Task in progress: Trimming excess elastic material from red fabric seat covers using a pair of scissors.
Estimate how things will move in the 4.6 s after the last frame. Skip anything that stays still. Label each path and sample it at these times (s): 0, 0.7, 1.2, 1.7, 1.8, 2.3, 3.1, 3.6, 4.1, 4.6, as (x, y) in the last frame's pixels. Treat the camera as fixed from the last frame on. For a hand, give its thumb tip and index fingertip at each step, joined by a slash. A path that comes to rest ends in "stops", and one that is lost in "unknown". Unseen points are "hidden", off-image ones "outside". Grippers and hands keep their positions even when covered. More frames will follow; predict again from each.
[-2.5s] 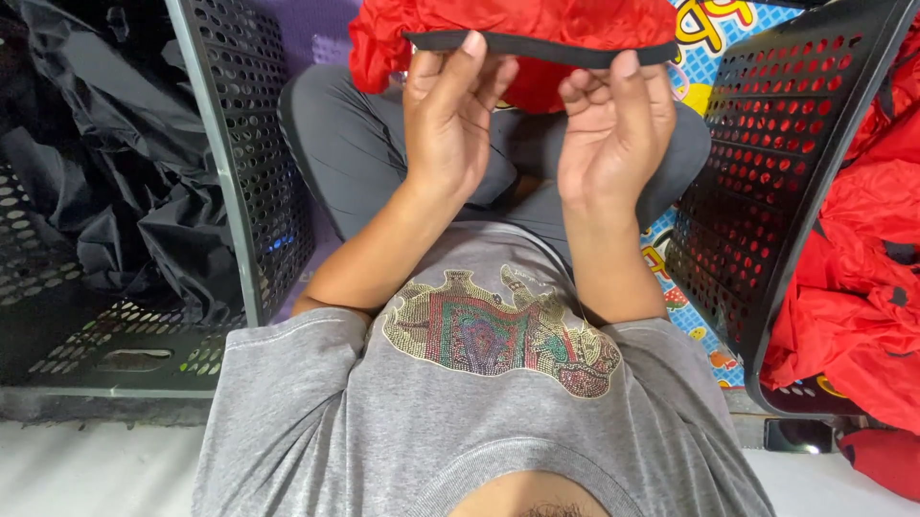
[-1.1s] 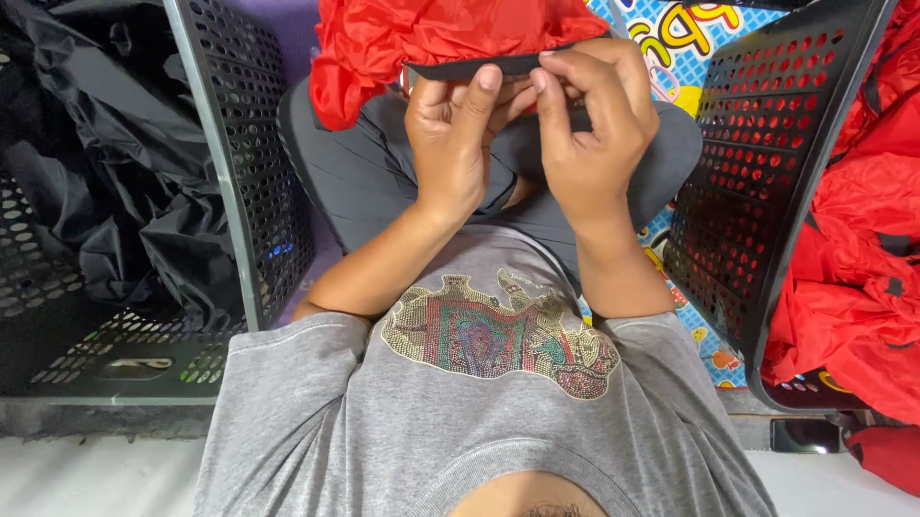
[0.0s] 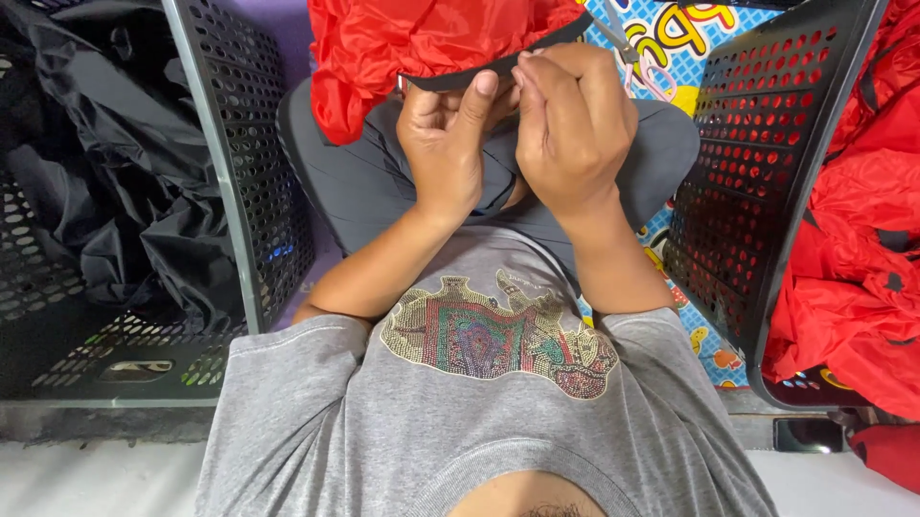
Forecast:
red fabric seat cover with black elastic trim: (438, 36) (448, 28) (442, 31) (458, 6) (459, 3) outside outside outside outside outside
pink-handled scissors: (627, 55) (627, 55) (627, 55) (546, 63) (542, 66) (525, 62) (565, 53) (539, 79) (540, 74) (569, 72)
left hand: (486, 90)/(482, 74) (461, 65)/(459, 42) (460, 55)/(435, 19) (389, 26)/outside (416, 38)/outside (433, 28)/outside (453, 32)/outside (476, 53)/outside (483, 58)/outside (478, 52)/outside
right hand: (525, 66)/(527, 58) (538, 84)/(539, 68) (658, 86)/(680, 71) (664, 105)/(686, 72) (662, 98)/(678, 68) (661, 95)/(661, 62) (603, 122)/(666, 72) (578, 127)/(618, 107) (579, 118)/(614, 106) (580, 131)/(631, 114)

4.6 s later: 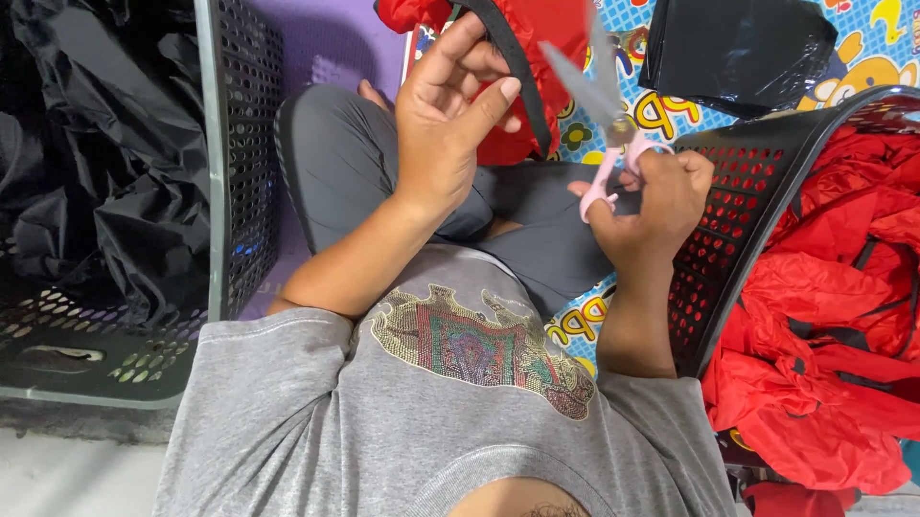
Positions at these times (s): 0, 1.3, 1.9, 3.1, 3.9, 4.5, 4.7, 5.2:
red fabric seat cover with black elastic trim: (535, 50) (541, 35) (529, 60) (544, 74) (536, 80) (539, 82) (540, 82) (530, 82)
pink-handled scissors: (618, 128) (597, 131) (634, 101) (620, 83) (603, 83) (609, 76) (614, 75) (601, 78)
left hand: (511, 92)/(486, 16) (517, 94)/(493, 20) (492, 69)/(491, 27) (497, 69)/(507, 49) (518, 82)/(500, 41) (518, 84)/(509, 44) (501, 77)/(504, 45) (505, 92)/(505, 38)
right hand: (577, 179)/(626, 174) (584, 180)/(624, 176) (537, 159)/(610, 126) (549, 142)/(596, 119) (541, 143)/(589, 121) (544, 141)/(589, 117) (546, 141)/(591, 116) (539, 143)/(584, 121)

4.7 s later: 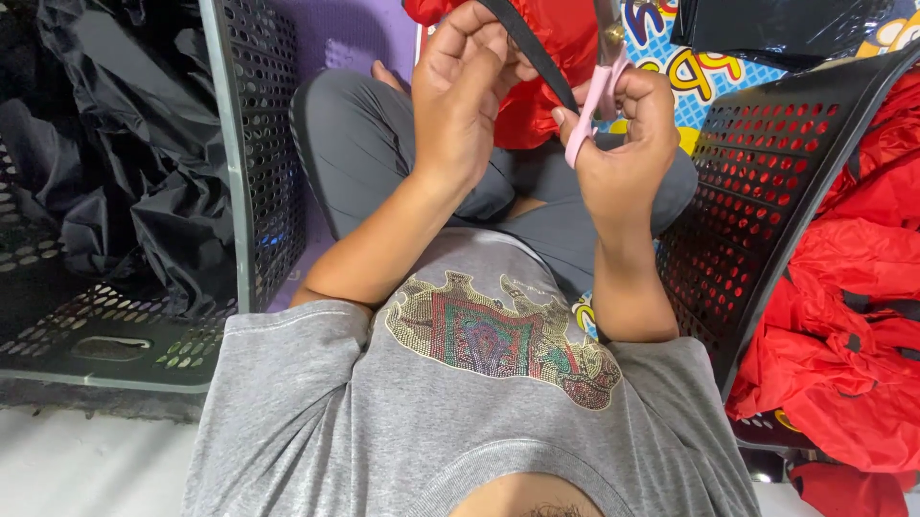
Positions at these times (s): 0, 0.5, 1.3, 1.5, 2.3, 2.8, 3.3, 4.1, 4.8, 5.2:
red fabric seat cover with black elastic trim: (546, 50) (536, 51) (537, 49) (549, 27) (546, 18) (543, 19) (544, 18) (547, 23) (537, 38) (499, 37)
pink-handled scissors: (611, 39) (595, 44) (622, 85) (606, 112) (614, 108) (616, 112) (610, 112) (612, 116) (625, 87) (643, 66)
left hand: (503, 48)/(505, 12) (509, 64)/(506, 4) (527, 63)/outside (528, 65)/outside (525, 71)/outside (520, 70)/outside (514, 69)/outside (512, 65)/outside (503, 50)/(511, 47) (504, 78)/(468, 48)
right hand: (556, 116)/(604, 84) (550, 118)/(597, 90) (595, 150)/(633, 125) (596, 165)/(633, 154) (623, 151)/(645, 146) (598, 166)/(639, 163) (613, 166)/(638, 152) (614, 173)/(630, 163) (559, 97)/(615, 86) (566, 96)/(625, 80)

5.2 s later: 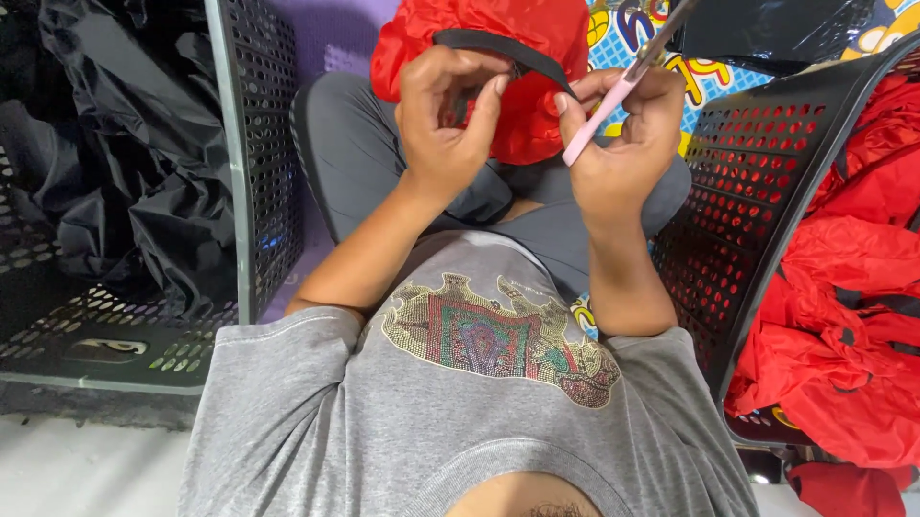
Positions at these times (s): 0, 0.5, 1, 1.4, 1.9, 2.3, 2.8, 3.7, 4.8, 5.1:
red fabric seat cover with black elastic trim: (496, 43) (536, 70) (522, 79) (485, 85) (499, 85) (498, 86) (476, 71) (473, 65) (448, 35) (443, 36)
pink-handled scissors: (637, 72) (672, 35) (638, 40) (558, 43) (630, 45) (635, 109) (587, 139) (613, 129) (609, 153) (609, 158)
left hand: (501, 83)/(466, 54) (506, 76)/(516, 80) (506, 80)/(523, 64) (518, 79)/(530, 67) (523, 73)/(533, 65) (514, 61)/(526, 52) (517, 66)/(526, 54) (523, 77)/(530, 67) (516, 86)/(511, 78) (517, 85)/(501, 92)
right hand: (562, 101)/(619, 85) (609, 60)/(661, 9) (589, 42)/(655, 15) (530, 72)/(580, 43) (564, 57)/(628, 21) (566, 170)/(620, 132) (567, 202)/(600, 174) (587, 176)/(624, 170) (593, 216)/(636, 207) (595, 218)/(641, 213)

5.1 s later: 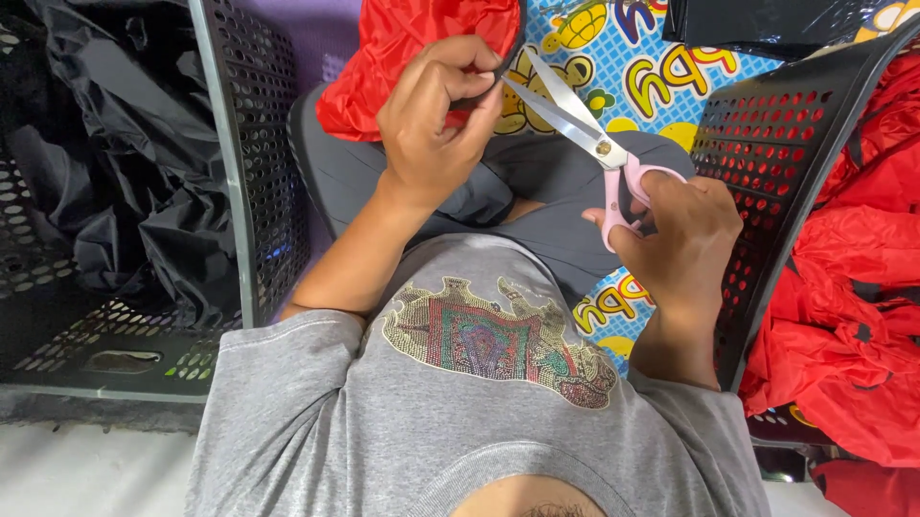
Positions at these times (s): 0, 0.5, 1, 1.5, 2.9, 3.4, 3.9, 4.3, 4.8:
red fabric seat cover with black elastic trim: (417, 36) (470, 55) (496, 59) (473, 35) (445, 25) (476, 26) (458, 23) (435, 25) (465, 29)
pink-handled scissors: (604, 148) (619, 62) (645, 62) (630, 60) (582, 130) (645, 132) (582, 137) stops
left hand: (498, 80)/(479, 88) (519, 121)/(506, 129) (494, 116)/(501, 131) (519, 66)/(527, 52) (497, 70)/(495, 60) (494, 62)/(496, 47) (491, 71)/(489, 64) (492, 74)/(487, 63) (495, 75)/(494, 62)
right hand: (593, 210)/(639, 203) (547, 101)/(585, 80) (589, 67)/(617, 58) (579, 67)/(606, 59) (563, 175)/(600, 183) (567, 184)/(629, 167) (563, 183)/(602, 183) (571, 180)/(598, 187) (551, 194)/(603, 177)

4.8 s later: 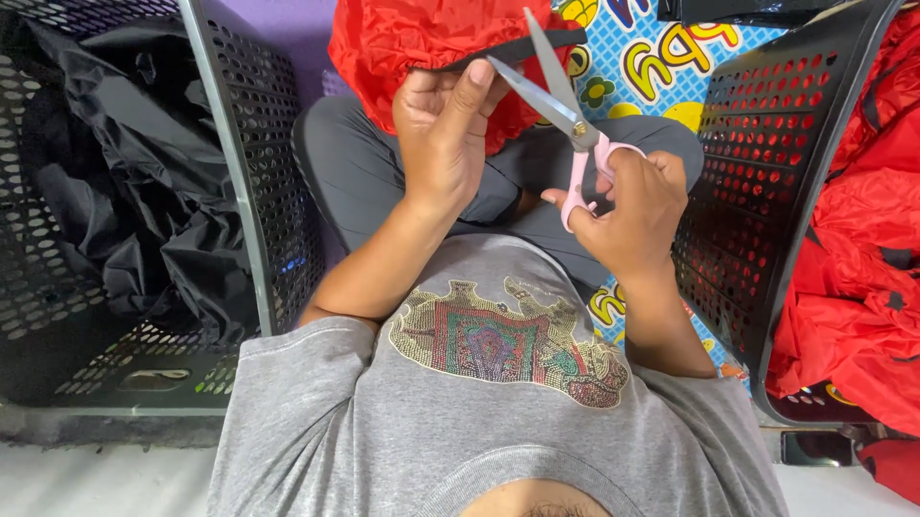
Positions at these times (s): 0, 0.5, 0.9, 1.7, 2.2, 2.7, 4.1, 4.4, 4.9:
red fabric seat cover with black elastic trim: (438, 36) (412, 37) (448, 36) (470, 39) (461, 34) (467, 39) (464, 42) (448, 39) (489, 58)
pink-handled scissors: (581, 131) (576, 123) (616, 117) (638, 58) (595, 68) (676, 54) (643, 45) (651, 49) (607, 51)
left hand: (472, 78)/(471, 65) (485, 86)/(482, 72) (473, 78)/(472, 59) (478, 78)/(478, 57) (484, 75)/(471, 87) (481, 69)/(479, 69) (492, 81)/(476, 103) (477, 75)/(463, 99) (476, 68)/(432, 48)
right hand: (551, 190)/(601, 169) (561, 170)/(600, 181) (556, 177)/(612, 155) (561, 87)/(607, 54) (534, 80)/(576, 58) (587, 70)/(636, 49) (537, 90)/(592, 69) (539, 90)/(606, 62) (550, 84)/(590, 53)

